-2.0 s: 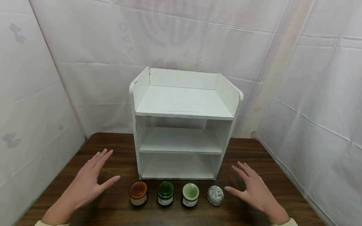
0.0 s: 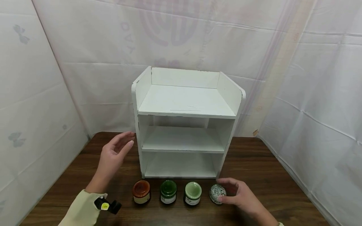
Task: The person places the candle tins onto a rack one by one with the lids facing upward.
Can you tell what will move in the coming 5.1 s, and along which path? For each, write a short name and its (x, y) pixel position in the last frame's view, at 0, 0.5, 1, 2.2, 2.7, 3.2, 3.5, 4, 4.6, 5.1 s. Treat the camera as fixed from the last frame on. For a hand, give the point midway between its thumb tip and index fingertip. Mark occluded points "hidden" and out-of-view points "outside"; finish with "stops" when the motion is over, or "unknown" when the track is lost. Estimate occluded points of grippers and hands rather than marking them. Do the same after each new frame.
round leaf-patterned candle tin: (217, 194) (218, 194) (218, 194) (218, 194) (218, 194) (217, 190) (217, 188) (216, 185) (214, 181) (214, 179)
left hand: (126, 137) (131, 134) (134, 134) stops
right hand: (214, 191) (213, 192) (213, 193) (212, 193) (212, 193) (212, 190) (213, 188) (212, 185) (210, 181) (210, 179)

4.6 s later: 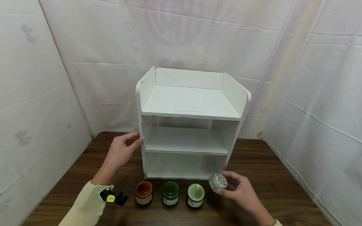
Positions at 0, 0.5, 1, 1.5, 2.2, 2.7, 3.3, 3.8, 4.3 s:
round leaf-patterned candle tin: (218, 183) (218, 182) (217, 180) (217, 179) (217, 177) (217, 177) (215, 176) stops
right hand: (214, 183) (214, 181) (213, 180) (212, 179) (213, 178) (213, 178) (212, 177) stops

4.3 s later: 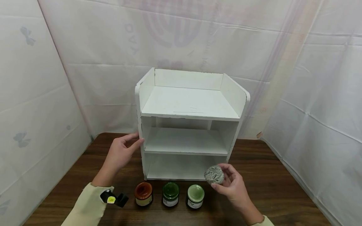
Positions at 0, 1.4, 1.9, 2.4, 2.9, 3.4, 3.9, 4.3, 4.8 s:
round leaf-patterned candle tin: (214, 175) (214, 175) (214, 174) (212, 174) (208, 172) (204, 171) (203, 168) (203, 164) (202, 161)
right hand: (210, 176) (209, 176) (209, 175) (207, 176) (203, 173) (199, 172) (197, 168) (197, 164) (196, 160)

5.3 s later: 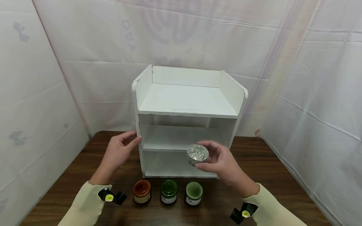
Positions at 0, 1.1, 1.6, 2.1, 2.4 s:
round leaf-patterned candle tin: (197, 155) (187, 151) (183, 147) (180, 143) (177, 138)
right hand: (192, 156) (180, 151) (177, 147) (174, 144) (171, 139)

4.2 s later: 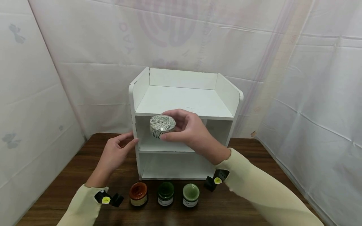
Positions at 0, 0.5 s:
round leaf-patterned candle tin: (162, 126) (163, 118)
right hand: (156, 128) (157, 118)

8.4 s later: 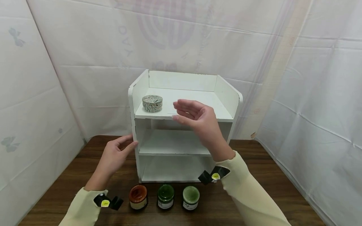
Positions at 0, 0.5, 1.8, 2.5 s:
right hand: (171, 110) (180, 127) (186, 163) (185, 174)

